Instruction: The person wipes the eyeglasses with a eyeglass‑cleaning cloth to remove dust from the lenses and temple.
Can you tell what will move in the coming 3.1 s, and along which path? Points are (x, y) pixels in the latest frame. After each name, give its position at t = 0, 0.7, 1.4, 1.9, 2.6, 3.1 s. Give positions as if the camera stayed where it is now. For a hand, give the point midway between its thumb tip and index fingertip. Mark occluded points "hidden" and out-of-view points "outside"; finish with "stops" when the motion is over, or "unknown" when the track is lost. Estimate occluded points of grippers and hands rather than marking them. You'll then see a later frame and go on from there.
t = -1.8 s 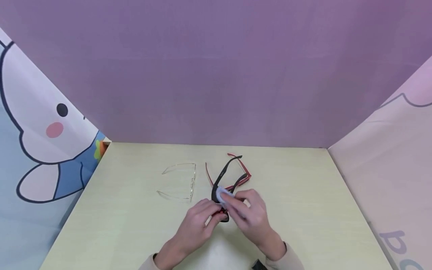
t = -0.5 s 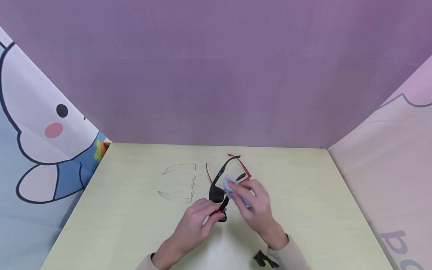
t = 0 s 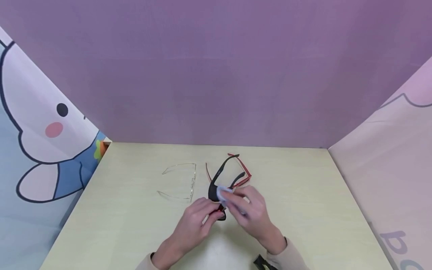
light blue cleaning cloth: (225, 196) (235, 185) (248, 180) (239, 198) (238, 203) (242, 196)
right hand: (224, 198) (233, 189) (244, 178) (237, 188) (235, 190) (239, 185)

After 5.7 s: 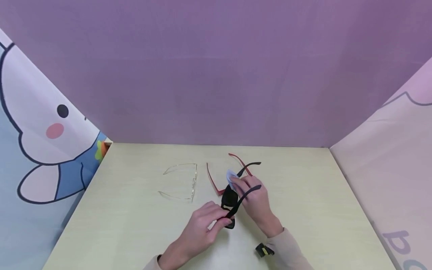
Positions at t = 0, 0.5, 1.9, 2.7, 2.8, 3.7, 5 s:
light blue cleaning cloth: (233, 180) (242, 172) (232, 180) (244, 168) (250, 166) (257, 170) (240, 182)
right hand: (231, 182) (241, 173) (234, 181) (243, 171) (247, 168) (257, 168) (244, 176)

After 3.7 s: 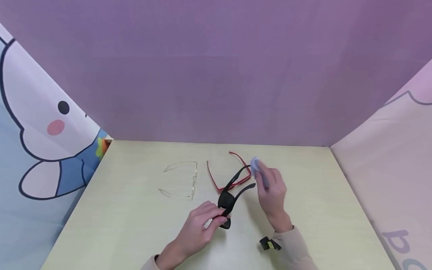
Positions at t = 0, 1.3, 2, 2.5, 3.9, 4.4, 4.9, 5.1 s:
black sunglasses: (232, 197) (235, 197) (235, 197) (236, 197) (238, 194) (216, 178) (176, 169) (163, 170)
light blue cleaning cloth: (258, 169) (240, 181) (241, 180) (245, 176) (242, 181) (243, 189) stops
left hand: (227, 219) (227, 222) (227, 220) (228, 219) (227, 217) (208, 202) (172, 189) (160, 189)
right hand: (258, 167) (244, 175) (245, 175) (248, 172) (244, 177) (244, 183) stops

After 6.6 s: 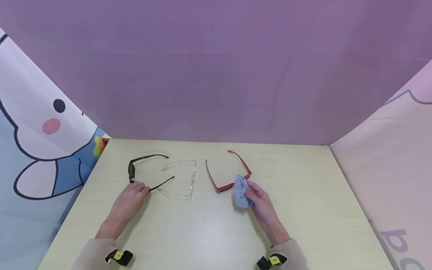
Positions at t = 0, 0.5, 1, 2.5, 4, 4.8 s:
light blue cleaning cloth: (242, 192) (242, 192) (239, 192) (241, 193) (225, 188) (217, 200)
thin gold wire-frame eyeglasses: (188, 178) (188, 178) (188, 178) (193, 178) (229, 188) (230, 187)
left hand: (143, 193) (151, 191) (180, 195) (189, 196) (217, 211) (218, 207)
right hand: (242, 186) (242, 186) (240, 187) (242, 187) (221, 194) (217, 203)

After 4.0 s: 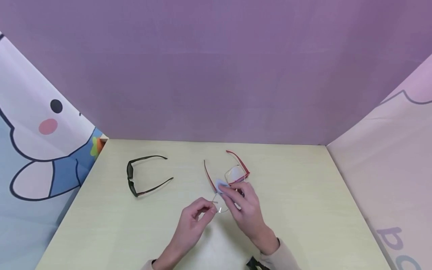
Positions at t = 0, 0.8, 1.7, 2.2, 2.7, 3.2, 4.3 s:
light blue cleaning cloth: (223, 187) (216, 199) (225, 185) (225, 185) (221, 191) (216, 197) (217, 198)
right hand: (219, 194) (215, 202) (223, 190) (222, 191) (219, 195) (216, 200) (217, 201)

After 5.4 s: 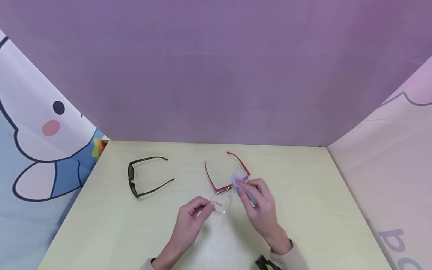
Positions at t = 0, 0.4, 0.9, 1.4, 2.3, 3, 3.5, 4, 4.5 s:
light blue cleaning cloth: (239, 184) (250, 179) (248, 179) (246, 179) (236, 187) (244, 182) (240, 183) (236, 187) (235, 191)
right hand: (238, 187) (245, 179) (243, 179) (241, 181) (235, 189) (239, 181) (237, 184) (234, 187) (233, 191)

